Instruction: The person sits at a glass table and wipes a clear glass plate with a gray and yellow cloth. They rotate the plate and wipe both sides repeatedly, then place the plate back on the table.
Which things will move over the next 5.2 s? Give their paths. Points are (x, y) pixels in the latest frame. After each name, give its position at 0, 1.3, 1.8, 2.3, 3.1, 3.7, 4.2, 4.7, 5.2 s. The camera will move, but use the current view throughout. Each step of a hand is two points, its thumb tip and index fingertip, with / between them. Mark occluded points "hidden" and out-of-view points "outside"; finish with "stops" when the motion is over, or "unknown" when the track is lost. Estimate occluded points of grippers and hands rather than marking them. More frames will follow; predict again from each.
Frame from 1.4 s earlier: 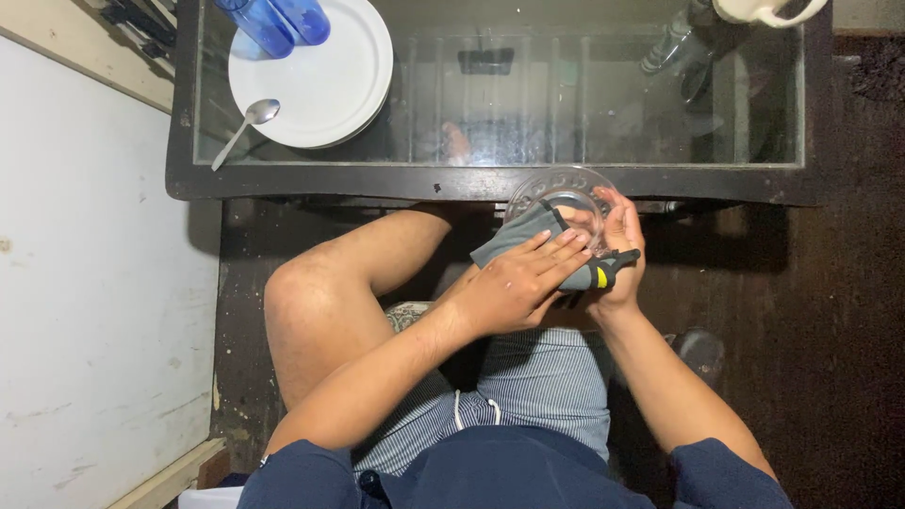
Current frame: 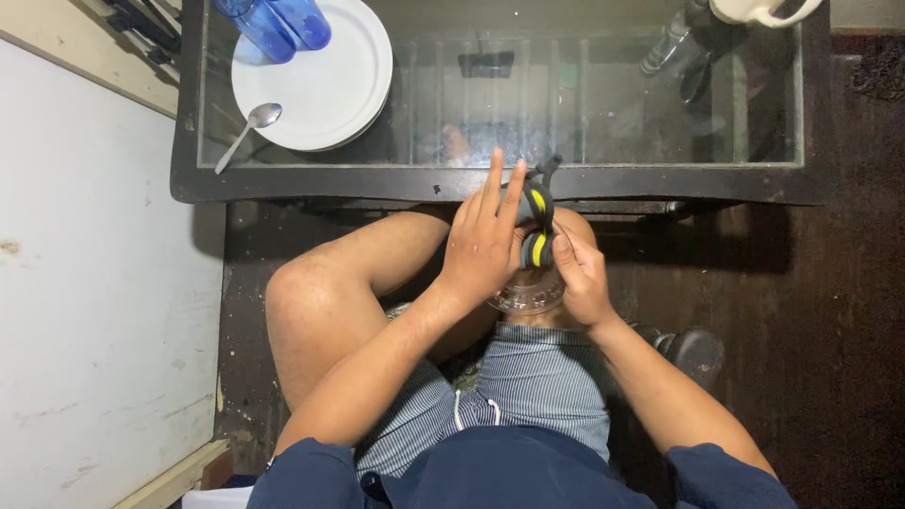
clear glass plate: (529, 263) (575, 233) (574, 227) (543, 252) (544, 254) (567, 219) (569, 222) (544, 239) (536, 251)
gray and yellow cloth: (529, 212) (540, 225) (536, 225) (522, 222) (530, 235) (557, 247) (540, 214) (519, 200) (528, 208)
left hand: (517, 217)/(521, 166) (545, 228)/(519, 218) (541, 232)/(512, 212) (521, 221)/(510, 203) (541, 253)/(571, 210) (561, 284)/(590, 229) (538, 222)/(506, 156) (524, 200)/(500, 171) (545, 223)/(526, 168)
right hand: (554, 233)/(534, 212) (648, 219)/(628, 192) (637, 215)/(621, 191) (595, 222)/(579, 205) (575, 222)/(561, 203) (632, 205)/(603, 190) (631, 209)/(605, 196) (594, 210)/(578, 197) (553, 243)/(560, 200)

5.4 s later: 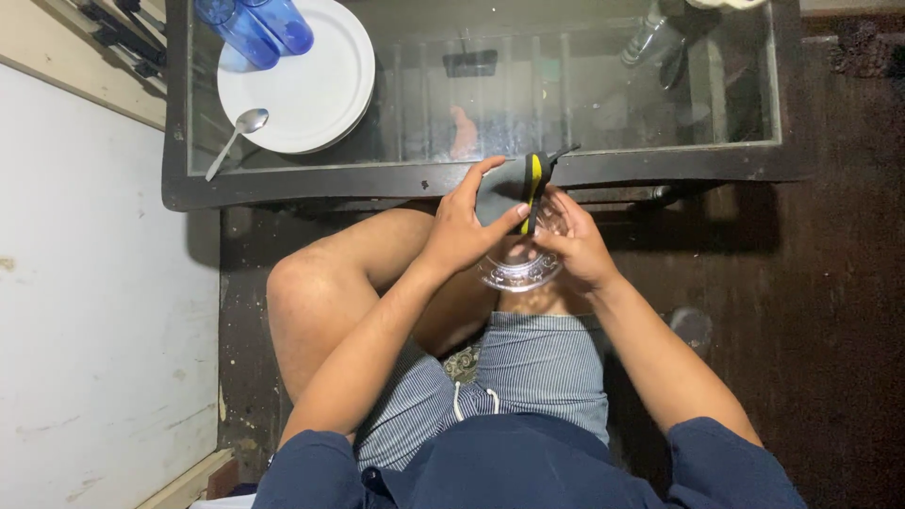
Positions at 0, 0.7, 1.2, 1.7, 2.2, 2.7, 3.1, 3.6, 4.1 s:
clear glass plate: (519, 238) (548, 221) (535, 244) (506, 221) (435, 207) (379, 187) (404, 189) (393, 189) (390, 192)
gray and yellow cloth: (511, 194) (574, 187) (592, 198) (521, 231) (446, 198) (381, 205) (394, 181) (405, 173) (450, 186)
left hand: (529, 210)/(506, 155) (509, 233)/(523, 167) (513, 236)/(515, 180) (491, 199)/(496, 207) (379, 188)/(421, 166) (319, 191)/(353, 164) (352, 193)/(382, 172) (337, 187)/(372, 160) (337, 189)/(369, 161)
right hand: (531, 234)/(536, 187) (561, 201)/(621, 141) (577, 211)/(601, 190) (502, 243)/(513, 212) (423, 225)/(439, 220) (358, 235)/(348, 212) (375, 197)/(369, 178) (389, 187)/(396, 172) (437, 191)/(436, 184)

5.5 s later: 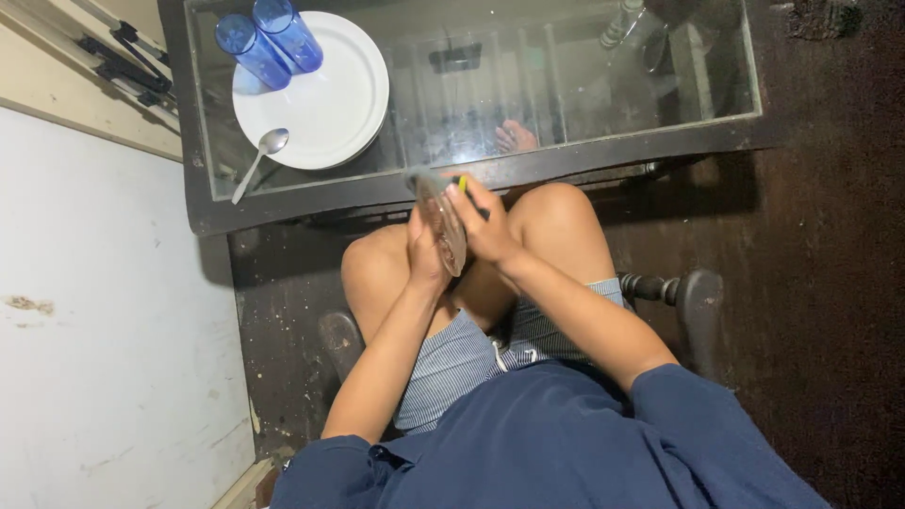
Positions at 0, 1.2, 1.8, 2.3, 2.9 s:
clear glass plate: (443, 226) (414, 227) (472, 224) (533, 119) (603, 38)
gray and yellow cloth: (441, 189) (451, 248) (498, 177) (625, 106) (625, 106)
left hand: (445, 203)/(445, 198) (400, 197)/(405, 184) (449, 198)/(445, 202) (515, 122)/(504, 113) (577, 39)/(572, 34)
right hand: (448, 184)/(438, 190) (439, 229)/(428, 230) (494, 184)/(489, 168) (717, 9)/outside outside

